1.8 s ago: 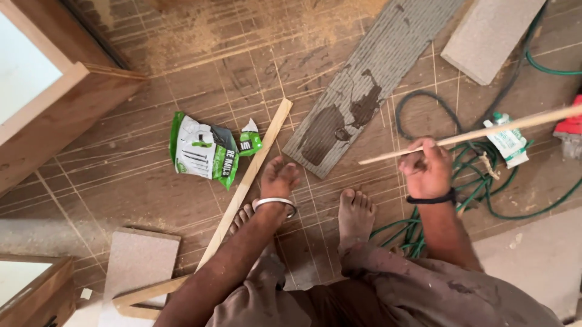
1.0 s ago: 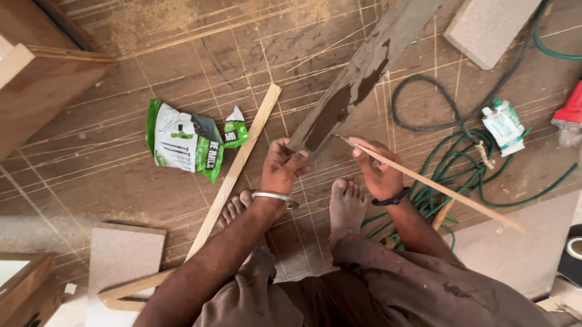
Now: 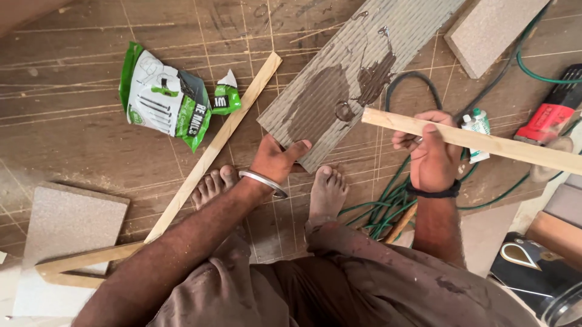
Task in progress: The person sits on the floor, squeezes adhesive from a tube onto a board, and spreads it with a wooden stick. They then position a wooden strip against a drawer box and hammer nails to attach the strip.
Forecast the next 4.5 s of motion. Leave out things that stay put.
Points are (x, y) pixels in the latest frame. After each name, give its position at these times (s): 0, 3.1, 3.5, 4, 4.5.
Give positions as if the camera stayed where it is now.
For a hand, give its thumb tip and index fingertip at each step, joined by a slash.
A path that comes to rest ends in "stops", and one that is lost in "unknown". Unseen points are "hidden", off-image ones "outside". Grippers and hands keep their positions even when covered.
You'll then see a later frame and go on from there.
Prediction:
long grey ribbed tile: (373, 50) outside outside (417, 6) (424, 9)
wooden spreading stick: (477, 142) (411, 68) outside (512, 128) (530, 140)
left hand: (308, 143)/(308, 132) (318, 104)/(327, 67) (353, 95)/(348, 92) (345, 107)/(345, 105) (350, 109)/(352, 110)
right hand: (434, 126)/(423, 117) (434, 81)/(430, 56) (477, 90)/(480, 70) (450, 94)/(454, 85) (446, 100)/(448, 87)

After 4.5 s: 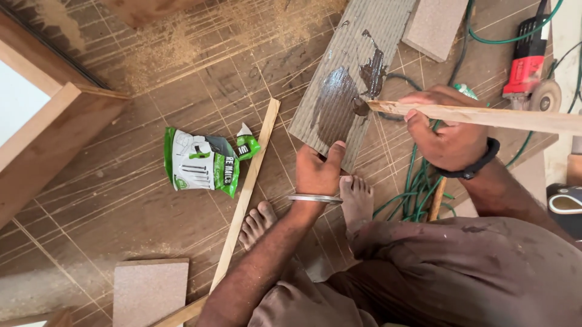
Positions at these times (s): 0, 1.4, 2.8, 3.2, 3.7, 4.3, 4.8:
long grey ribbed tile: (364, 45) (357, 52) (340, 64) (331, 68) stops
wooden spreading stick: (486, 117) (475, 139) (437, 99) (447, 140) (445, 121) (438, 126) (438, 117)
left hand: (339, 143)/(341, 143) (337, 139)/(340, 141) (334, 141)/(338, 147) (329, 137)/(336, 138) (334, 142)/(338, 149) stops
right hand: (408, 111)/(404, 102) (414, 128)/(410, 122) (388, 104)/(384, 95) (410, 132)/(406, 124) (405, 122)/(404, 114) (401, 125)/(399, 117) (399, 119)/(397, 112)

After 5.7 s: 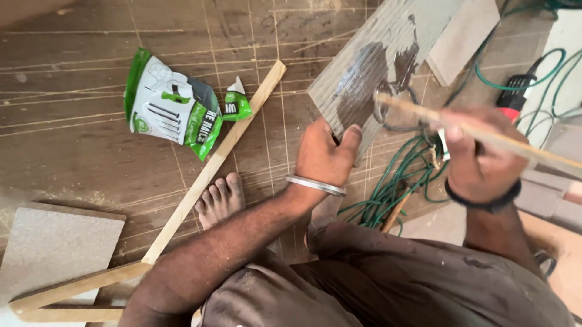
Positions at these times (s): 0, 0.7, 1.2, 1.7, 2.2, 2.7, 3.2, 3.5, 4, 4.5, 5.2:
long grey ribbed tile: (400, 38) (389, 32) (396, 31) (395, 34) (393, 32) (393, 39) (381, 41) (383, 43) (378, 45) (372, 50) (371, 59)
wooden spreading stick: (491, 138) (487, 121) (475, 139) (480, 145) (484, 178) (504, 124) (492, 136) (498, 125) (498, 150) (477, 128) (487, 171)
right hand: (449, 122)/(442, 117) (446, 118)/(440, 115) (440, 124)/(436, 121) (443, 126)/(439, 124) (452, 153)/(449, 140) (453, 109)/(449, 99) (444, 131)/(438, 121) (483, 126)/(474, 112) (461, 135)/(460, 122) (436, 120)/(430, 109) (463, 161)/(467, 144)

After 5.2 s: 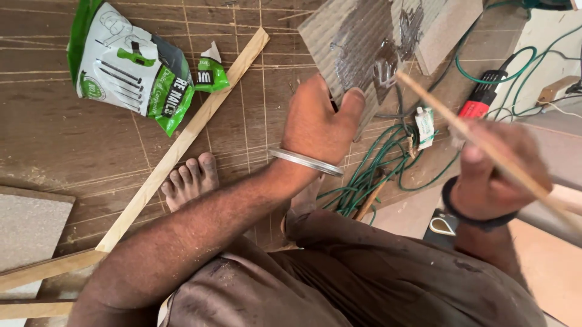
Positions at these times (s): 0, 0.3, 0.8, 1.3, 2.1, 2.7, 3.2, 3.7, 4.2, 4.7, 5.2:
long grey ribbed tile: (382, 20) (390, 17) (379, 19) (373, 24) (382, 25) (382, 24) (376, 22) (402, 21) (404, 17) outside outside
wooden spreading stick: (496, 156) (508, 91) (487, 109) (463, 179) (499, 118) (492, 158) (495, 120) (481, 180) (516, 128) (382, 62) (428, 93)
left hand: (357, 91)/(352, 99) (356, 99)/(352, 97) (352, 97)/(343, 101) (355, 85)/(354, 89) (358, 92)/(350, 92) (363, 82)/(360, 88) (358, 89)/(355, 92) (384, 62)/(394, 60) (351, 86)/(340, 68) (170, 79)/(163, 42) outside
right hand: (471, 144)/(475, 128) (478, 86)/(474, 72) (462, 103)/(451, 90) (434, 151)/(439, 135) (474, 116)/(466, 105) (471, 146)/(470, 136) (473, 110)/(465, 95) (456, 151)/(465, 127) (521, 132)/(516, 110) (402, 81)/(392, 69) (442, 96)/(428, 89)

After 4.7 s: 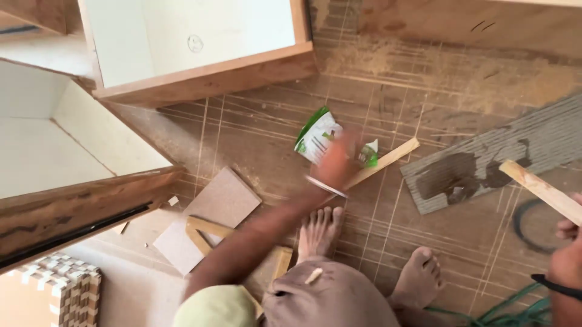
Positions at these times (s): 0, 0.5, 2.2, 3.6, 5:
wooden spreading stick: (553, 197) outside (484, 253) (499, 220) (535, 98)
wooden drawer box with white lining: (195, 32) (204, 5) hidden outside outside
left hand: (355, 156)/(360, 139) (257, 75)/(238, 64) unknown
right hand: (581, 222)/(569, 208) outside (498, 244)/(488, 227) (514, 229)/(504, 220) (551, 92)/(531, 64)

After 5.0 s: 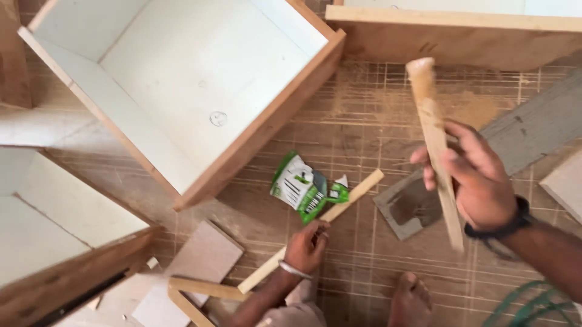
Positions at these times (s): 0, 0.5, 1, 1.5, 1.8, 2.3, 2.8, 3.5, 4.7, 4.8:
wooden spreading stick: (438, 154) (345, 103) (331, 109) (331, 123) (331, 147) (351, 92) (362, 79) (370, 68) (327, 111) (338, 98)
left hand: (326, 238)/(329, 229) (339, 291)/(340, 280) (340, 281)/(341, 270) (339, 279)/(340, 269) (339, 279)/(341, 269) (336, 278)/(338, 269) (336, 277)/(338, 270) (336, 278)/(338, 270) (334, 274)/(336, 266) (330, 270)/(333, 263)
right hand: (446, 151)/(432, 126) (341, 103)/(342, 85) (332, 118)/(329, 93) (326, 132)/(324, 110) (320, 141)/(317, 122) (349, 90)/(342, 75) (360, 79)/(351, 64) (365, 64)/(359, 48) (325, 117)/(322, 98) (332, 100)/(329, 83)

